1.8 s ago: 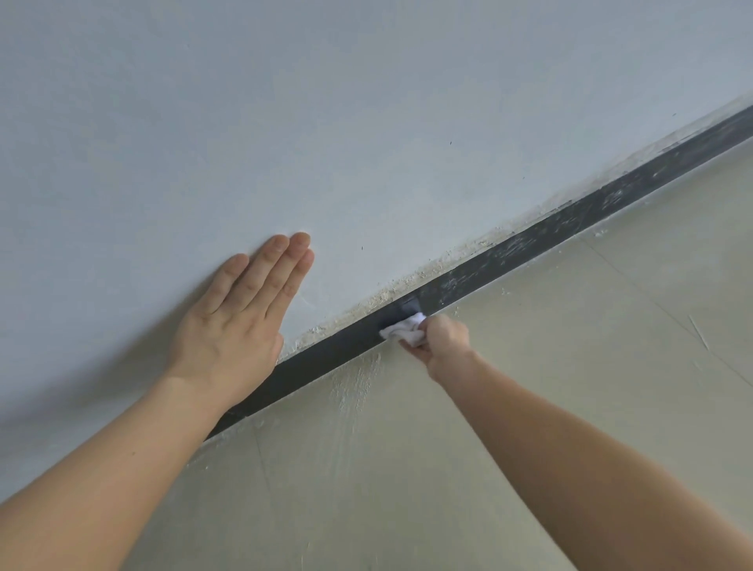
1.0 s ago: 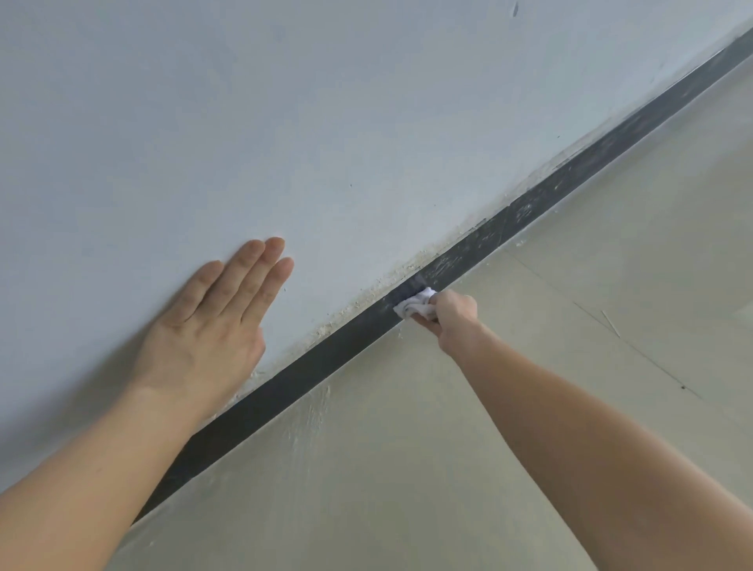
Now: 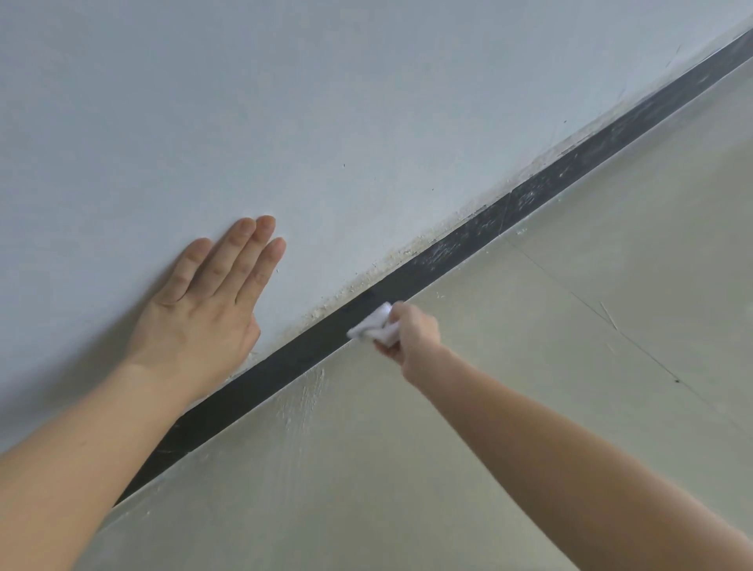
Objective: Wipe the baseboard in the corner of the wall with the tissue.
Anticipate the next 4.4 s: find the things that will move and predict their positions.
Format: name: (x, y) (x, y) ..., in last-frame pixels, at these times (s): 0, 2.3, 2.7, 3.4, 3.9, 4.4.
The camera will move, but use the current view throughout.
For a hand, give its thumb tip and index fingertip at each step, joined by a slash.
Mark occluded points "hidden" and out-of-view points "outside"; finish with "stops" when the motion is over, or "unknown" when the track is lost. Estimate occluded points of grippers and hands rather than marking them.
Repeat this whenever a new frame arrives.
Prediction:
crumpled white tissue: (375, 325) (490, 235) (459, 239) (490, 223) (510, 213) (486, 224)
left hand: (244, 295)/(274, 229) (432, 189)/(481, 132) (446, 184)/(480, 134) (443, 185)/(486, 119) (455, 182)/(491, 122) (449, 176)/(490, 115)
right hand: (386, 324)/(388, 319) (502, 229)/(508, 221) (464, 245)/(469, 234) unknown

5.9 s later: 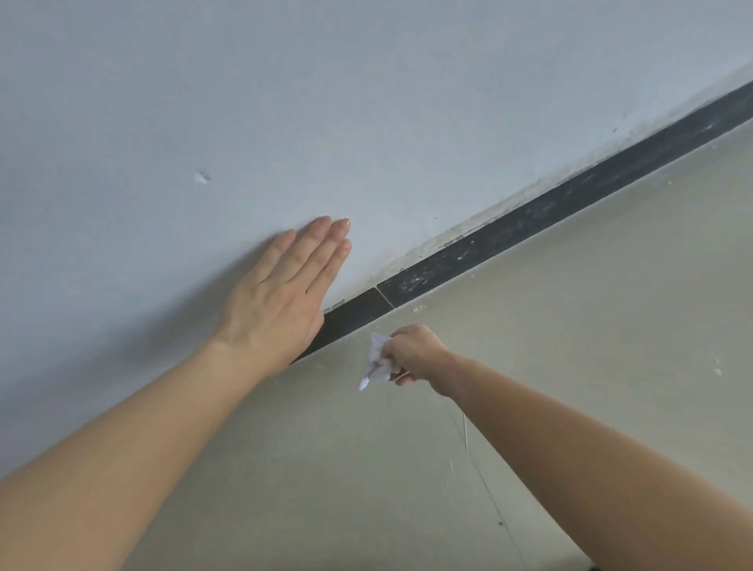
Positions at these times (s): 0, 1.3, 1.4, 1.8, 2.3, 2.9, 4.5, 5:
crumpled white tissue: (378, 360) (409, 302) (415, 297) (386, 308) (416, 303) (476, 260) hidden (462, 278)
left hand: (317, 288)/(345, 228) (297, 284)/(332, 227) (298, 284)/(333, 228) (296, 285)/(331, 230) (303, 293)/(337, 230) (307, 302)/(335, 231) (418, 237)/(440, 167) (432, 235)/(449, 161)
right hand: (390, 361)/(385, 358) (426, 299)/(428, 295) (422, 302)/(425, 305) (404, 301)/(411, 296) (432, 296)/(432, 295) (487, 271)/(485, 261) unknown

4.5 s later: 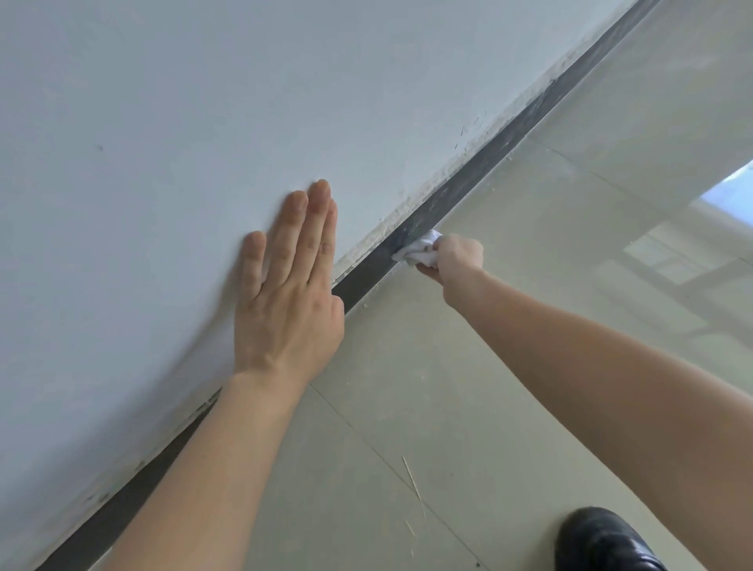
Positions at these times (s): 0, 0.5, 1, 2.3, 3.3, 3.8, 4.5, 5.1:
crumpled white tissue: hidden (360, 312) (419, 261) (394, 246) (408, 248) (415, 249) (448, 228) (493, 185)
left hand: (311, 280)/(325, 194) (327, 274)/(332, 186) (311, 281)/(328, 193) (304, 276)/(323, 199) (273, 286)/(319, 206) (425, 182)/(461, 115) (431, 161)/(454, 102) (426, 165)/(455, 102)

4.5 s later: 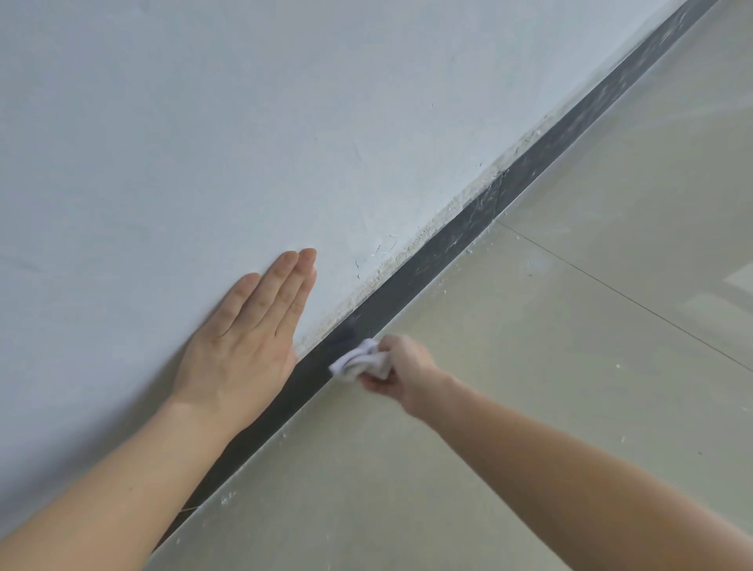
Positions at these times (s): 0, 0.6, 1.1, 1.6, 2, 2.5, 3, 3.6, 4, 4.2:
crumpled white tissue: (360, 361) (418, 306) (389, 320) (361, 333) (531, 249) (542, 170) (497, 168) (433, 304) (472, 258) (489, 238)
left hand: (290, 323)/(307, 261) (287, 326)/(308, 261) (286, 326)/(308, 260) (318, 290)/(345, 218) (408, 226)/(443, 143) (441, 88)/(487, 2) (442, 84)/(473, 1) (410, 160)/(443, 83) (412, 175)/(451, 92) (416, 175)/(456, 90)
right hand: (375, 350)/(372, 348) (432, 308)/(425, 302) unknown

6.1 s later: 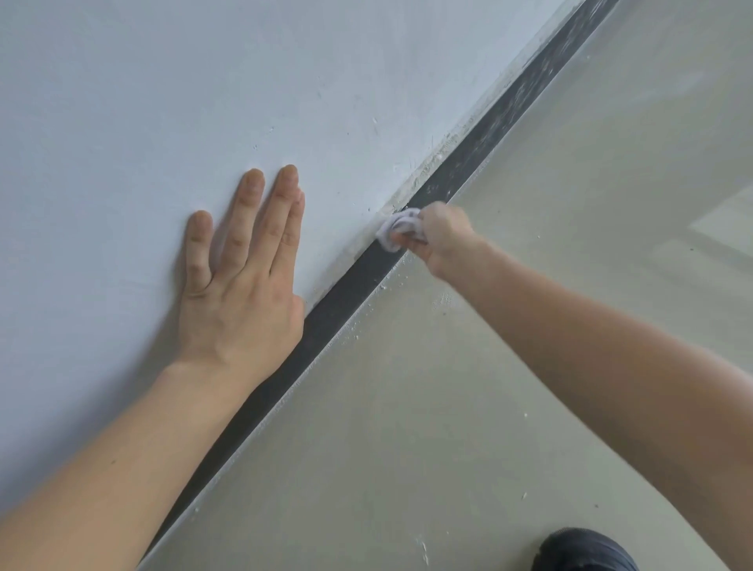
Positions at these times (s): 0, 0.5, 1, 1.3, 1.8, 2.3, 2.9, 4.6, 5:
crumpled white tissue: hidden (339, 317) (427, 256) (376, 265) (426, 252) (431, 207) (404, 228) (450, 188) (451, 198)
left hand: (269, 277)/(292, 180) (267, 279)/(289, 180) (278, 279)/(291, 179) (313, 269)/(317, 174) (389, 177)/(404, 97) (387, 174)/(408, 83) (393, 165)/(409, 89) (379, 177)/(409, 92) (440, 123)/(477, 30)

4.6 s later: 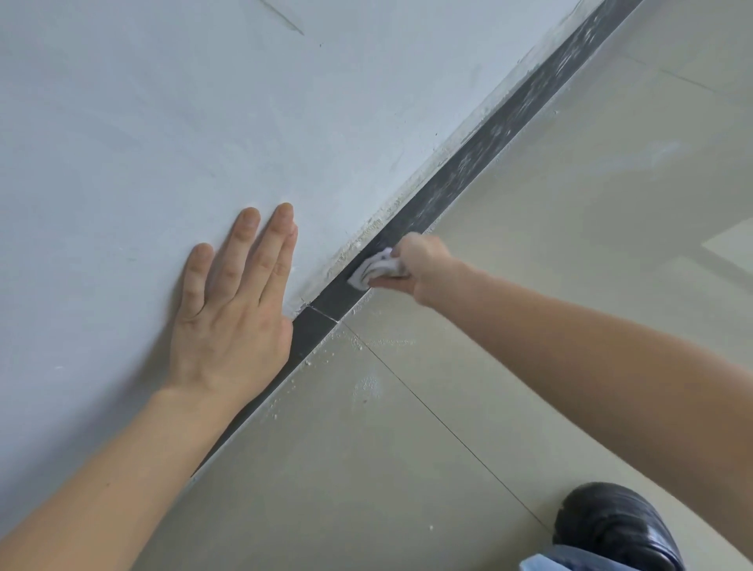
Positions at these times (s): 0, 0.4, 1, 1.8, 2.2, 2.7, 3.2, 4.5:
crumpled white tissue: (376, 270) (375, 284) (451, 212) (405, 257) (422, 214) (345, 327) (469, 207) (431, 215)
left hand: (258, 297)/(284, 214) (329, 238)/(363, 147) (339, 213)/(363, 120) (338, 213)/(365, 125) (338, 211)/(366, 122) (338, 213)/(368, 123) (342, 212)/(369, 121) (342, 217)/(370, 128)
right hand: (394, 247)/(392, 239) (381, 288)/(373, 283) (453, 216)/(456, 204) (415, 253)/(410, 249) (431, 204)/(428, 200) (356, 322)/(352, 320) (483, 203)/(479, 200) (448, 206)/(439, 203)

